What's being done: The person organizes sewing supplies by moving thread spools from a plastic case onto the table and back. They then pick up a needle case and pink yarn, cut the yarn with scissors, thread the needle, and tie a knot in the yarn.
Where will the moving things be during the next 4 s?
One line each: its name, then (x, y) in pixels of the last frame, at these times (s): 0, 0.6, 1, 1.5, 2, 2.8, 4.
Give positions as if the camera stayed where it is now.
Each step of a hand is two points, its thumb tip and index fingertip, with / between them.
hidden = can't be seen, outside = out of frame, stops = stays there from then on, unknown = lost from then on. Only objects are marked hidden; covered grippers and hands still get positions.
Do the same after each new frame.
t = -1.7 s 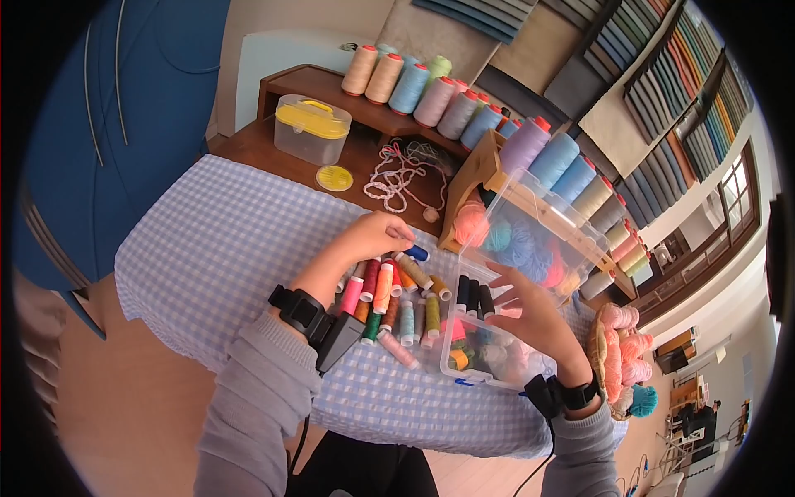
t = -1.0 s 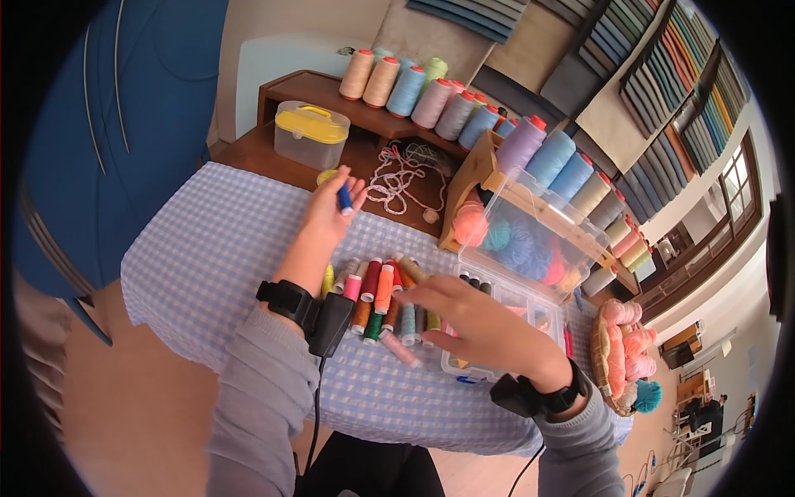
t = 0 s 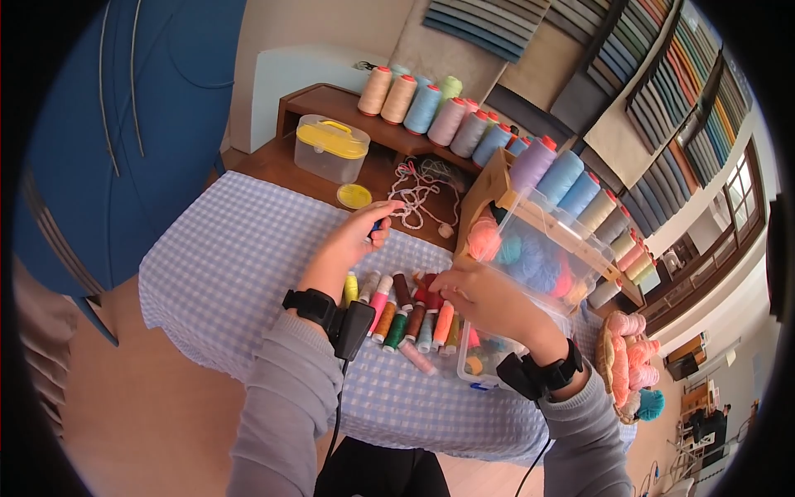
orange thread spool: hidden hidden hidden (434, 264) (414, 273) hidden (424, 271)
dark brown thread spool: (402, 291) (402, 291) (402, 291) hidden hidden (412, 293) (508, 287)
right hand: (447, 303)/(437, 293) (425, 290)/(424, 263) (420, 313)/(410, 290) (423, 260)/(424, 244) (409, 279)/(405, 263) (422, 319)/(394, 273) (511, 262)/(513, 245)

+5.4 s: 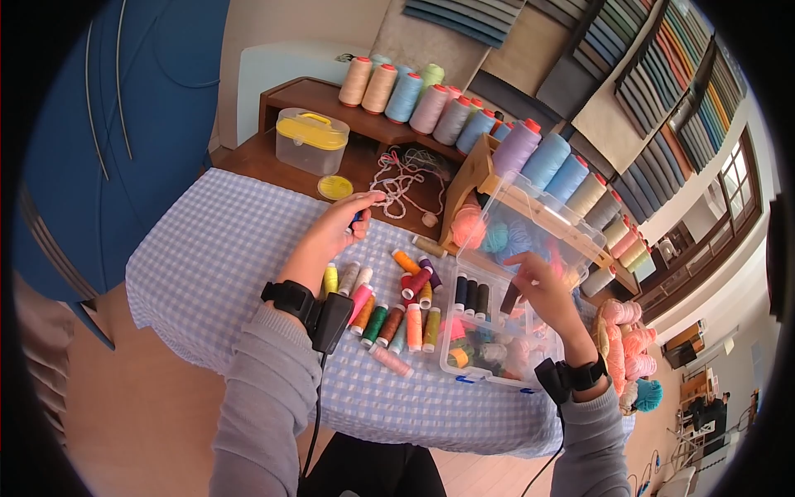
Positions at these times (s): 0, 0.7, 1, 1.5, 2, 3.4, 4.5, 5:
rust brown thread spool: (390, 326) (390, 326) (390, 326) (390, 326) (390, 326) (390, 326) (390, 326) (395, 305)
left hand: (374, 197)/(383, 195) (364, 186)/(382, 196) stops
right hand: (514, 283)/(507, 265) (499, 299)/(490, 274) (515, 285)/(509, 264) (510, 298)/(509, 269) (430, 335)/(424, 321) (497, 325)/(490, 279) (421, 331)/(406, 302) (402, 331)/(390, 280)

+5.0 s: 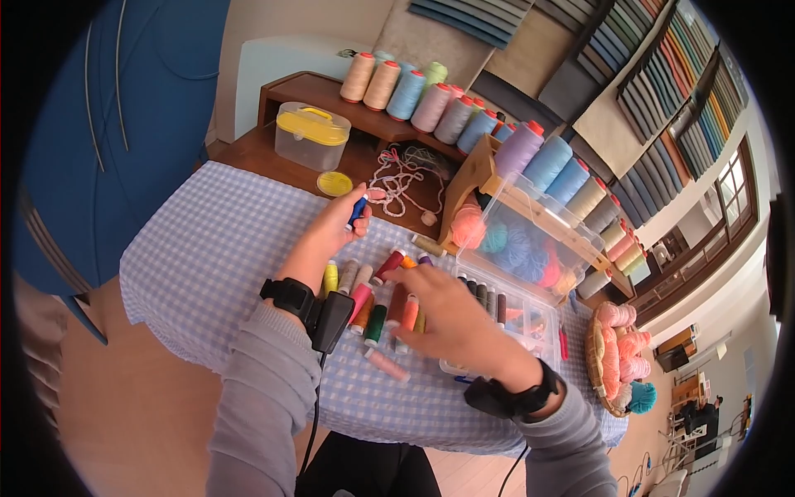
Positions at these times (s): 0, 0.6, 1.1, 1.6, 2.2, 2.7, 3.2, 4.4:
blue thread spool: (356, 211) (361, 210) (370, 208) (338, 207) (346, 292) (354, 293) (363, 295) (363, 295)
rust brown thread spool: (396, 304) (506, 311) stops
maroon thread spool: (389, 266) (389, 266) (389, 266) (389, 266) (389, 266) (402, 254) (497, 295) (493, 293)
left hand: (363, 183)/(383, 194) (362, 184)/(381, 195) (362, 185)/(378, 194) (326, 178)/(336, 183) (336, 262)/(341, 237) (424, 264)/(423, 240) (524, 301)/(519, 287) (527, 283)/(515, 283)
right hand: (403, 331)/(393, 279) (518, 329)/(517, 279) (598, 296)/(592, 289) (574, 300)/(569, 294) stops

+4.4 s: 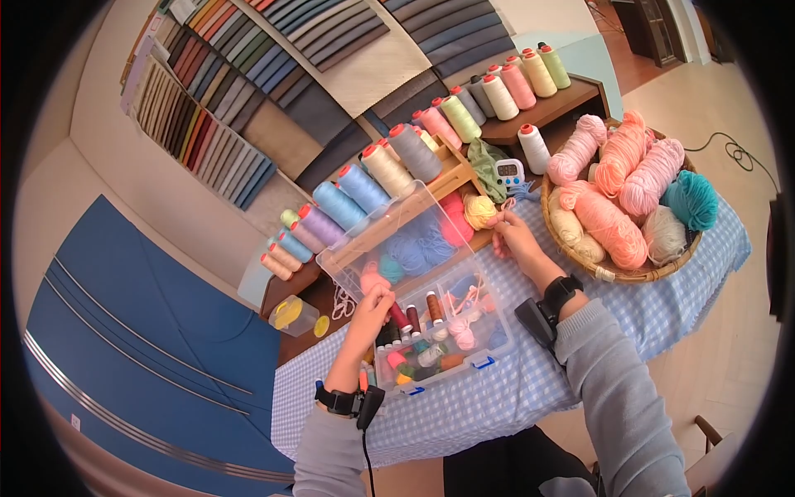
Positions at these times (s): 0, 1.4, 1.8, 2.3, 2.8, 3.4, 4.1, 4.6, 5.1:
red thread spool: (366, 351) (366, 351) (366, 351) (366, 351) (366, 348) (412, 317) (420, 315) stops
left hand: (396, 294)/(392, 302) (407, 317)/(404, 300) (354, 343)/(345, 323) (361, 381)/(349, 362) (371, 355)/(361, 338) (414, 311)/(407, 302) (369, 337)/(358, 317) (356, 398)/(339, 378) (346, 388)/(339, 378)

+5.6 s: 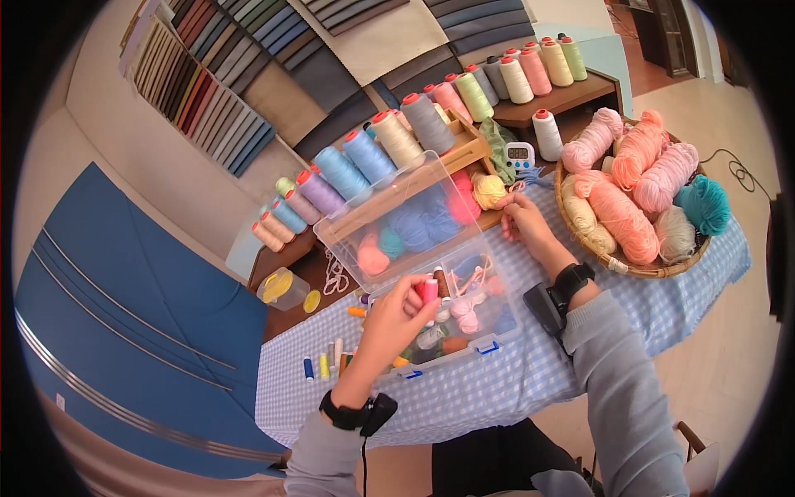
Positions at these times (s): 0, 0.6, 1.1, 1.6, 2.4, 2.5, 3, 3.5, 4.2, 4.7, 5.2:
maroon thread spool: (413, 297) (413, 297) (413, 297) (413, 297) (399, 281) (405, 280) (420, 287) (418, 288) (410, 282) (424, 286) (430, 289)
red thread spool: (421, 294) (421, 294) (421, 294) (421, 294) (410, 269) (419, 271) (441, 281) (431, 286) (429, 275) (441, 278) (441, 285)
hot pink thread spool: (430, 292) (467, 271) stops
left hand: (434, 304)/(428, 282) (421, 278)/(413, 265) (421, 284)/(406, 272) (417, 276)/(414, 277) (400, 261)/(396, 264) (407, 256)/(404, 261) (436, 260)/(432, 271) (438, 262)/(426, 269) (431, 251)/(420, 267) (440, 257)/(423, 266) (445, 264)/(432, 266)

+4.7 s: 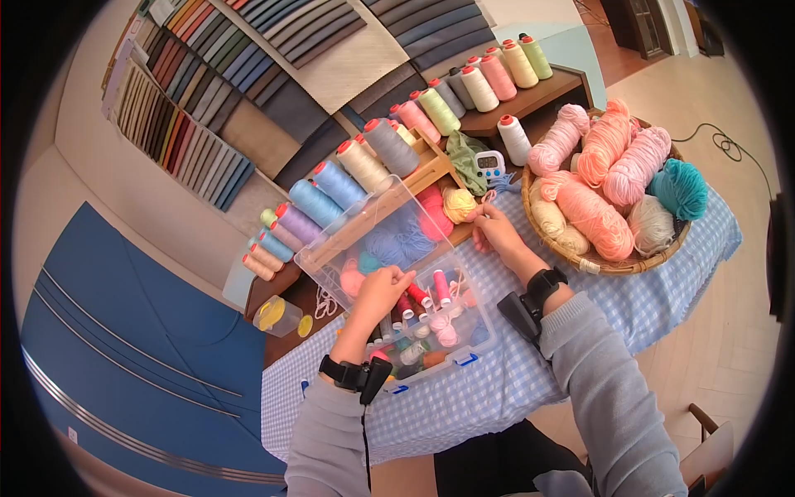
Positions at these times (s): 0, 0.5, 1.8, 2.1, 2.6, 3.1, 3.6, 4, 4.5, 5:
black thread spool: (367, 331) (367, 331) (367, 331) (367, 331) (366, 331) (360, 326) (378, 319) (376, 328) stops
left hand: (414, 276)/(401, 285) (420, 282)/(409, 285) (360, 343)/(361, 322) (362, 341)/(362, 318) (360, 326)/(359, 318) (358, 319)/(350, 314) (374, 306)/(370, 303) (377, 308)/(374, 306) (377, 314)/(367, 305) (355, 323)/(348, 322)

